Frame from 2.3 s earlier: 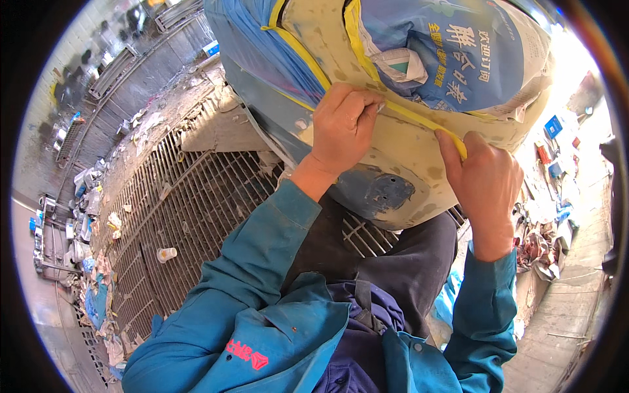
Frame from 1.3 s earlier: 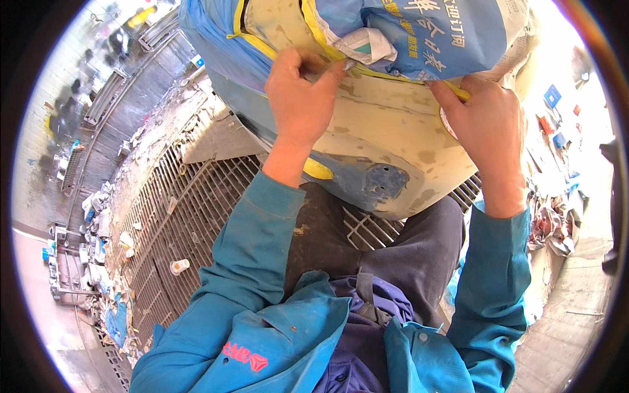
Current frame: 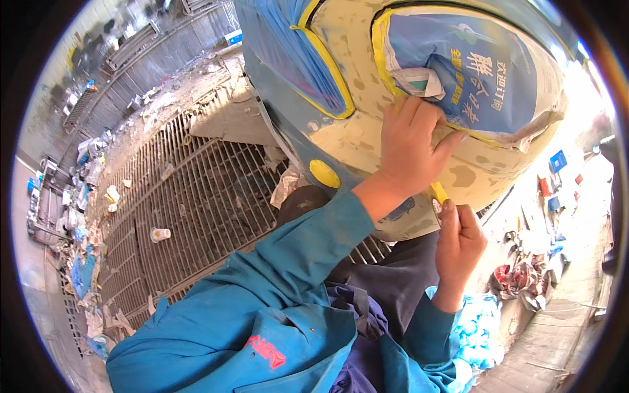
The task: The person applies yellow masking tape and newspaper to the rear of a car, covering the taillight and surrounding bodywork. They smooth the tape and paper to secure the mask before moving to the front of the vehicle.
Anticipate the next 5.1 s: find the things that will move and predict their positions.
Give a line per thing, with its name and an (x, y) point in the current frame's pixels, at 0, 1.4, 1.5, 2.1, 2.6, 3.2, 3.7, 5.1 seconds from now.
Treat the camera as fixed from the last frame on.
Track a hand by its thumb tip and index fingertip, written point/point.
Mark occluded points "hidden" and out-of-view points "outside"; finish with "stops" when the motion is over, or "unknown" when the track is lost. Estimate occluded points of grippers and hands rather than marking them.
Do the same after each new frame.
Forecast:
yellow masking tape roll: (441, 204) (467, 155) (468, 153) (462, 155) (461, 155) (359, 221) (369, 258) (372, 254)
left hand: (449, 132)/(436, 127) (379, 96)/(378, 97) (379, 96)/(378, 98) (380, 94)/(376, 95) (404, 105)/(385, 98) (409, 107)/(395, 103) (392, 108)/(399, 96) (388, 152)/(394, 128)
right hand: (448, 201)/(444, 213) (448, 133)/(466, 153) (448, 132)/(466, 152) (449, 130)/(468, 148) (449, 128)/(467, 148) (352, 215)/(362, 227) (360, 250)/(370, 261) (367, 250)/(372, 261)

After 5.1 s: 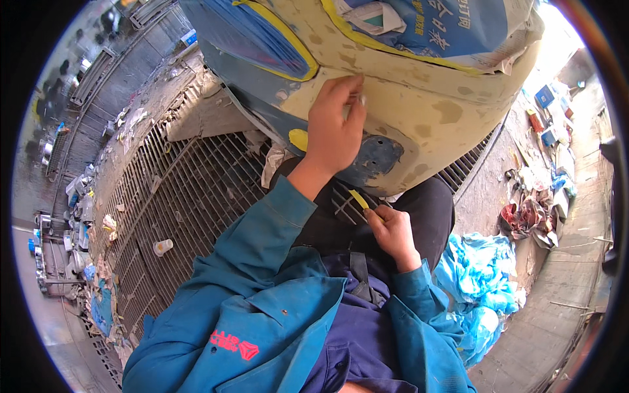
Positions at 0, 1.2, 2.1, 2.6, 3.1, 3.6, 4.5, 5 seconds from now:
yellow masking tape roll: (372, 213) (448, 264) (395, 313) (325, 280) (114, 127) (128, 292) (129, 267) (130, 254)
left hand: (363, 103)/(364, 78) (337, 153)/(350, 139) (348, 240)/(367, 228) (237, 306)/(262, 242) (97, 165)/(123, 153) (127, 290)/(131, 296) (139, 275)/(143, 285) (127, 251)/(131, 260)
right hand: (366, 211)/(374, 220) (431, 277)/(440, 262) (379, 324)/(391, 319) (393, 336)/(391, 329) (86, 113)/(122, 112) outside outside outside

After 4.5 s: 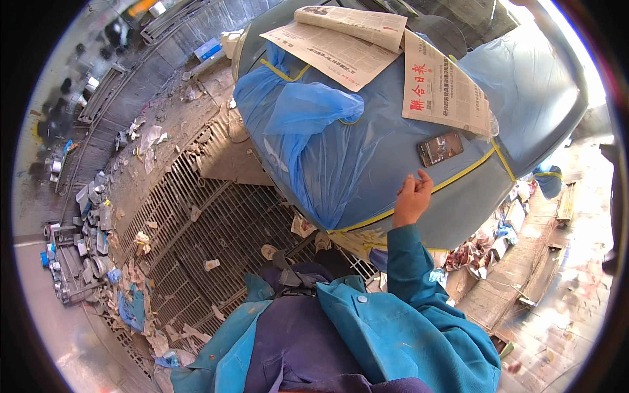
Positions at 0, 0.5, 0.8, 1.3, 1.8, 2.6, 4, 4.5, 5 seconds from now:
yellow masking tape roll: (226, 300) (222, 291) (220, 290) (220, 304) (190, 264) (155, 202) (179, 83) (216, 48) (241, 10)
folded newspaper sheet: (339, 44) (339, 44) (339, 44) (339, 44) (339, 44) (339, 44) (339, 44) (352, 36) outside
left hand: (243, 306)/(242, 309) (222, 291)/(221, 294) (217, 290)/(218, 295) (218, 304)/(219, 310) (204, 296)/(205, 298) (154, 201)/(153, 205) (177, 83)/(177, 83) (212, 47)/(215, 47) (236, 11)/(240, 10)
right hand: (409, 174)/(415, 170) (354, 180)/(352, 181) (283, 184)/(283, 187) (72, 241)/(72, 240) (44, 144)/(41, 148) (59, 82)/(60, 93) (285, 44)/(300, 38) (325, 41)/(347, 38) (254, 3)/outside

